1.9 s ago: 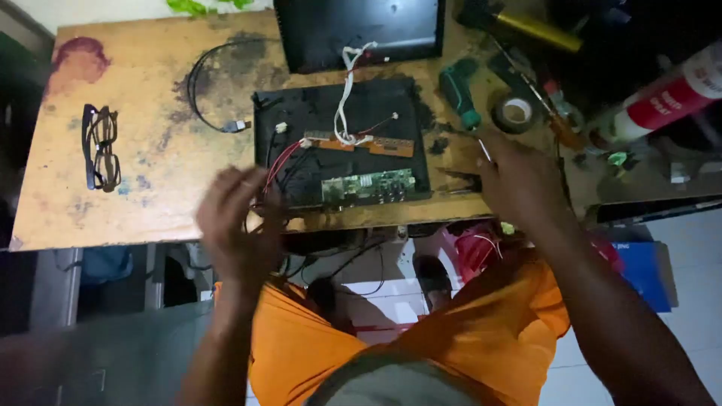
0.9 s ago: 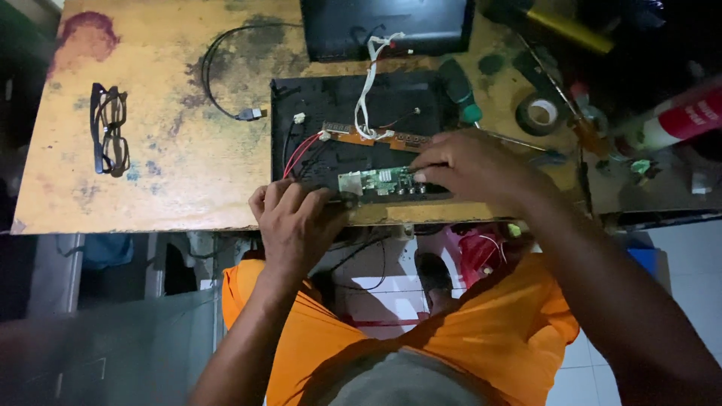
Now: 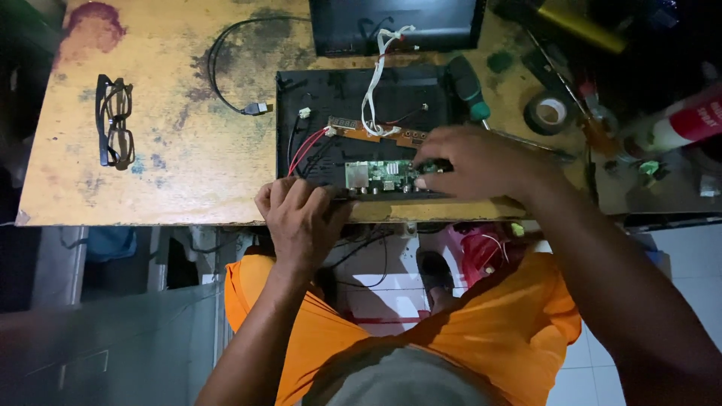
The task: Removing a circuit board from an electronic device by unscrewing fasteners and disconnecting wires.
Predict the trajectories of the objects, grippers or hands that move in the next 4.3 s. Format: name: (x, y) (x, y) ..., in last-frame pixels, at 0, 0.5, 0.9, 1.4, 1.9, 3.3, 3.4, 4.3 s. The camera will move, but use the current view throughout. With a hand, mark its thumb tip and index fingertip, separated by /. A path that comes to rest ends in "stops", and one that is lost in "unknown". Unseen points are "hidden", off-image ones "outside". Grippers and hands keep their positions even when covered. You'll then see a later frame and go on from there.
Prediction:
green circuit board: (391, 176) (392, 161) (406, 124) (402, 124) (392, 156) (392, 142) (390, 142) (390, 176)
left hand: (355, 202)/(333, 197) (349, 204)/(334, 198) (348, 197)/(333, 193) (353, 202)/(334, 187) (350, 174)/(349, 154) (331, 154)/(341, 153) (324, 140)/(339, 148) (346, 179)/(349, 138)
right hand: (425, 184)/(417, 165) (415, 155)/(411, 142) (433, 120)/(431, 110) (435, 127)/(426, 111) (426, 162)/(417, 141) (438, 132)/(436, 111) (432, 133)/(432, 111) (423, 162)/(417, 154)

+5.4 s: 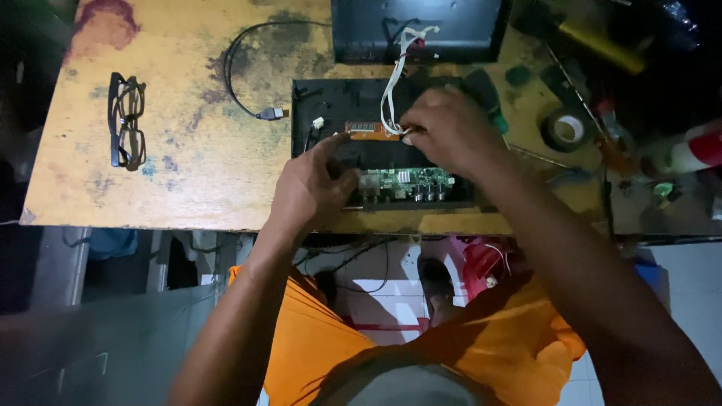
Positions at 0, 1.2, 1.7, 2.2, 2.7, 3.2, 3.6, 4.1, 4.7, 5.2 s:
left hand: (361, 177)/(351, 140) (322, 148)/(323, 141) (356, 187)/(354, 161) (355, 183)/(352, 160) (348, 186)/(346, 175) (355, 183)/(354, 172) (352, 182)/(354, 171) (353, 182)/(351, 173) (353, 182)/(357, 172) (352, 183)/(351, 169)
right hand: (408, 140)/(406, 125) (420, 142)/(415, 133) (450, 163)/(448, 149) (508, 188)/(499, 177) (449, 180)/(444, 166) (454, 138)/(450, 118) (443, 130)/(441, 122) (447, 174)/(441, 163) (443, 171)/(440, 164) (441, 168)/(438, 163)

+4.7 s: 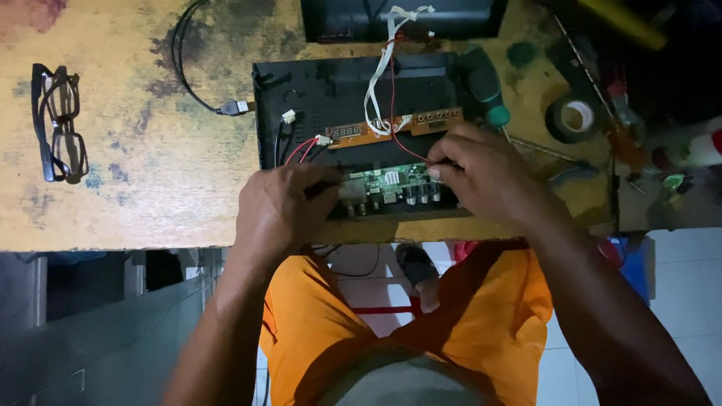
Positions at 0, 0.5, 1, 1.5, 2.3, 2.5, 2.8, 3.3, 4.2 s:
green-handled screwdriver: (496, 115) (496, 115) (496, 115) (496, 115) (496, 115) (496, 115) (496, 115) (496, 115) (523, 103)
left hand: (333, 189)/(338, 176) (333, 189)/(331, 172) (344, 190)/(336, 162) (342, 195)/(329, 168) (341, 199)/(332, 169) (344, 195)/(328, 166) (342, 199)/(331, 169) (347, 196)/(330, 176) (342, 201)/(329, 173)
right hand: (436, 172)/(433, 163) (434, 169)/(431, 163) (440, 170)/(439, 162) (441, 161)/(443, 153) (437, 162)/(433, 151) (434, 167)/(428, 157) (447, 173)/(436, 161) (550, 162)/(552, 155) (534, 131)/(533, 122)

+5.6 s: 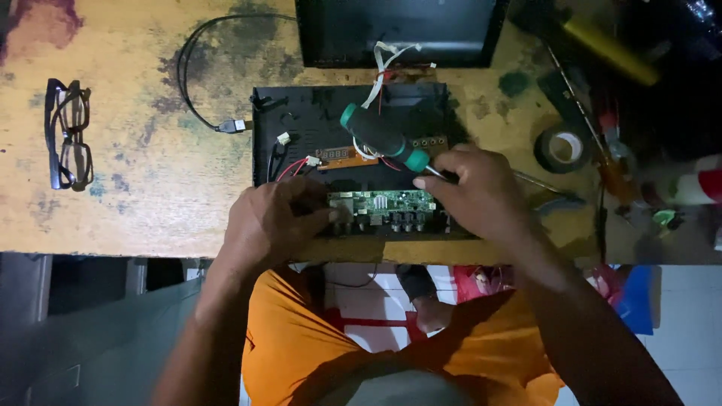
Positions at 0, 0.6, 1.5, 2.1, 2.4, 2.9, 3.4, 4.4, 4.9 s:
green-handled screwdriver: (416, 161) (414, 169) (383, 179) (490, 129) (488, 134) stops
left hand: (329, 211)/(326, 192) (327, 215)/(324, 190) (331, 215)/(325, 200) (331, 210)/(336, 200) (330, 209)/(332, 197) (297, 208)/(301, 191) (337, 248)/(341, 221) (338, 246)/(331, 226) (343, 243)/(333, 224)
right hand: (421, 181)/(431, 181) (422, 188)/(426, 191) (393, 205)/(399, 190) (496, 155)/(499, 148) (500, 159)/(508, 150) (495, 150)/(510, 140) (416, 187)/(417, 179) (430, 206)/(428, 187) (432, 209)/(426, 195)

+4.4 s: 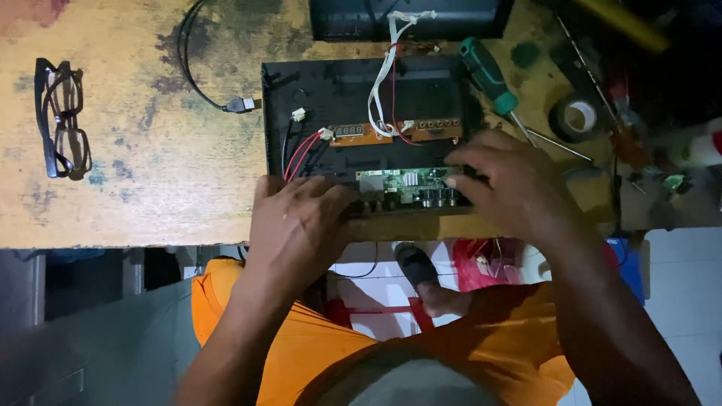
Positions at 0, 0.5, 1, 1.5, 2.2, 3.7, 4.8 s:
narrow orange display board: (396, 132) (396, 132) (396, 132) (396, 132) (396, 132) (385, 147) (390, 146)
white ribbon cables: (384, 71) (384, 71) (384, 71) (384, 71) (384, 71) (384, 71) (367, 83)
left hand: (360, 225)/(351, 205) (365, 221)/(355, 202) (367, 222)/(359, 191) (373, 222)/(369, 196) (363, 219)/(366, 196) (302, 152)/(294, 140) (295, 153)/(295, 144)
right hand: (453, 179)/(449, 160) (454, 183)/(446, 169) (445, 182)/(438, 170) (448, 187)/(438, 172) (451, 188)/(445, 179) (407, 151)/(402, 141) (414, 77)/(391, 55)

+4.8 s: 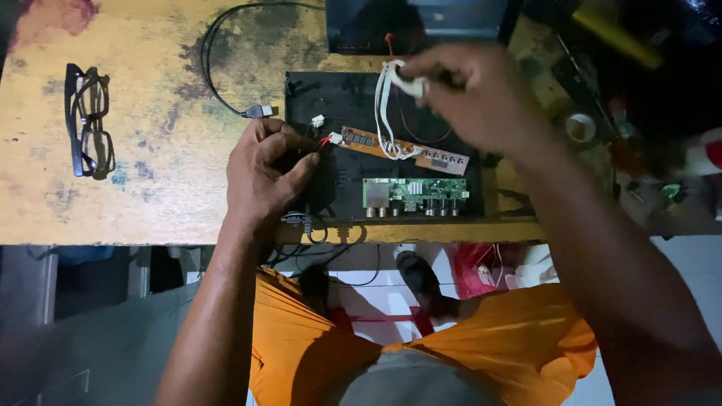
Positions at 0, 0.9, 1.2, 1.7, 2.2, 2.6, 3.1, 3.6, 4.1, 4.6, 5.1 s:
white ribbon cables: (384, 92) (401, 102) (402, 97) (397, 95) (397, 93) (403, 88) (399, 89) (388, 97) (375, 101) stops
left hand: (312, 157)/(312, 148) (355, 156)/(357, 133) (367, 150)/(373, 127) (387, 151)/(391, 85) (386, 149)/(391, 96) (382, 143)/(389, 120) (385, 150)/(388, 93) (378, 151)/(366, 111) (376, 145)/(382, 136) (387, 147)/(392, 141) (386, 150)/(386, 138)
right hand: (428, 87)/(406, 67) (436, 142)/(420, 139) (430, 127)/(419, 127) (426, 147)/(409, 129) (412, 137)/(410, 139) (407, 131)/(409, 137) (396, 136)/(395, 126) (402, 123)/(402, 112) (418, 118)/(407, 115) (416, 120)/(407, 100) (418, 130)/(419, 127)

